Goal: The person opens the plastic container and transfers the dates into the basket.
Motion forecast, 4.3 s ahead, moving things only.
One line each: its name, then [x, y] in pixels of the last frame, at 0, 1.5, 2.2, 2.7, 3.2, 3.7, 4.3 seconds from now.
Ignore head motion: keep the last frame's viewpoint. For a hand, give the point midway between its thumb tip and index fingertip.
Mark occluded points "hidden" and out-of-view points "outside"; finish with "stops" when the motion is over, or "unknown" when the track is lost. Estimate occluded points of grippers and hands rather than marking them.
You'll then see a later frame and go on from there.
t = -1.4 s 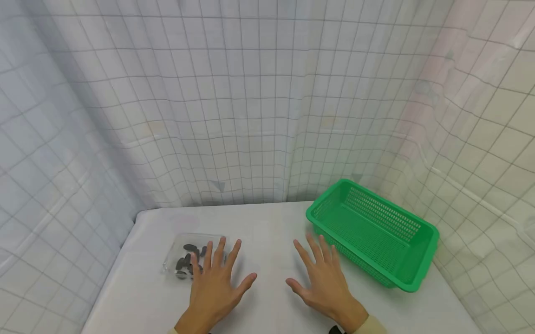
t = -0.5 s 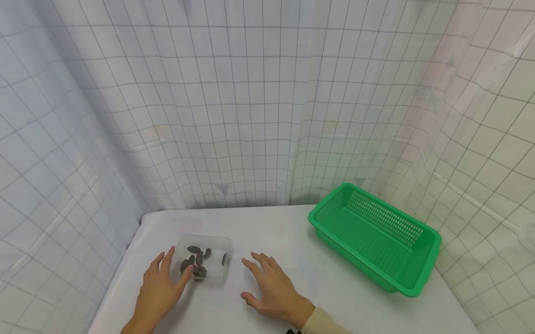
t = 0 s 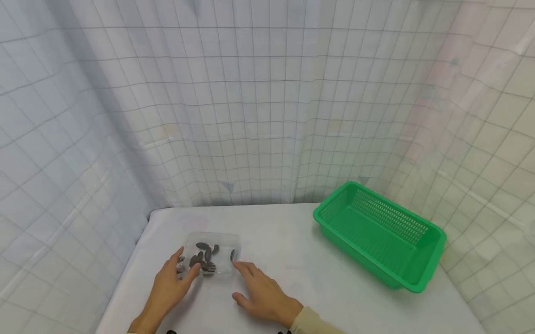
clear plastic clamshell container: [210, 255] [268, 262] [277, 260] [280, 259] stops
left hand: [181, 255] [238, 276] [245, 276] [247, 273] stops
right hand: [224, 277] [284, 273] [259, 283] [252, 281] stops

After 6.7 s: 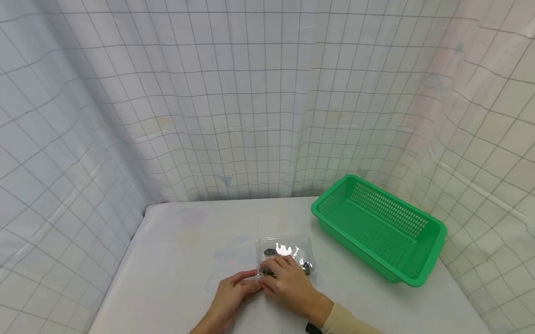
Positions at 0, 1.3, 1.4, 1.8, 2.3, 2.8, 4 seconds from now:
clear plastic clamshell container: [285, 259] [282, 257] [280, 260] [277, 261] stops
left hand: [250, 276] [246, 273] [245, 273] [241, 273] [244, 266] [240, 266] [242, 272]
right hand: [251, 282] [257, 262] [261, 260] [271, 264] [279, 264] [288, 230] [284, 237]

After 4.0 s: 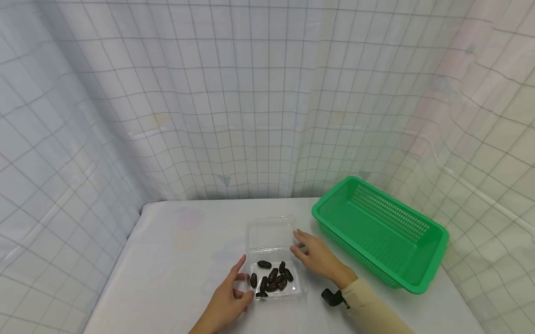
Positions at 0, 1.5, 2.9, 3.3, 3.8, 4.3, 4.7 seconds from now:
dark brown date: [273, 275] [273, 275] [270, 273] [270, 274] [272, 271] [280, 260] [293, 245]
right hand: [284, 239] [272, 250] [261, 276] [261, 277] [265, 271] [272, 259] [285, 246]

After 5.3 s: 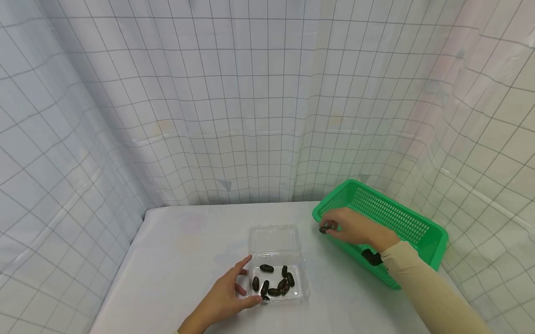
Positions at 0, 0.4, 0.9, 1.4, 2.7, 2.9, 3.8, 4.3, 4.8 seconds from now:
dark brown date: [325, 228] [340, 217] [352, 215] [358, 223] stops
right hand: [315, 231] [330, 220] [342, 216] [346, 213] [324, 217] [319, 221] [287, 255] [277, 270] [274, 276]

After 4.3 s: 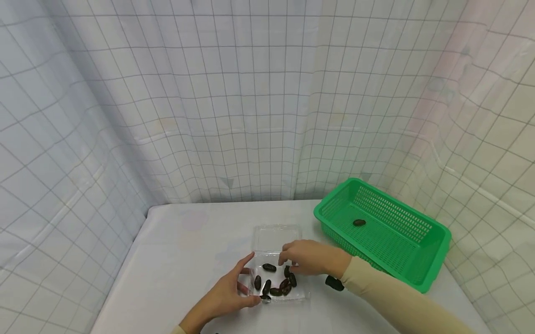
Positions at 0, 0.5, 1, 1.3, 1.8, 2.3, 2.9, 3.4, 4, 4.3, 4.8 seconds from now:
dark brown date: hidden hidden [279, 278] [278, 278] [278, 275] [280, 271] [287, 259] [299, 245] [316, 231] [323, 225] [337, 216]
right hand: [277, 268] [274, 274] [268, 279] [268, 279] [268, 275] [271, 272] [279, 262] [290, 248] [307, 233] [314, 228] [328, 219]

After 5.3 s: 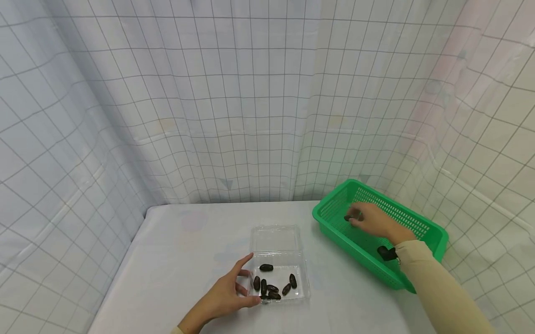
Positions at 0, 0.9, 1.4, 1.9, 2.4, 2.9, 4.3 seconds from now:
dark brown date: [349, 217] [356, 232] stops
right hand: [339, 220] [353, 221] [343, 219] [330, 223] [307, 236] [277, 261] [257, 288]

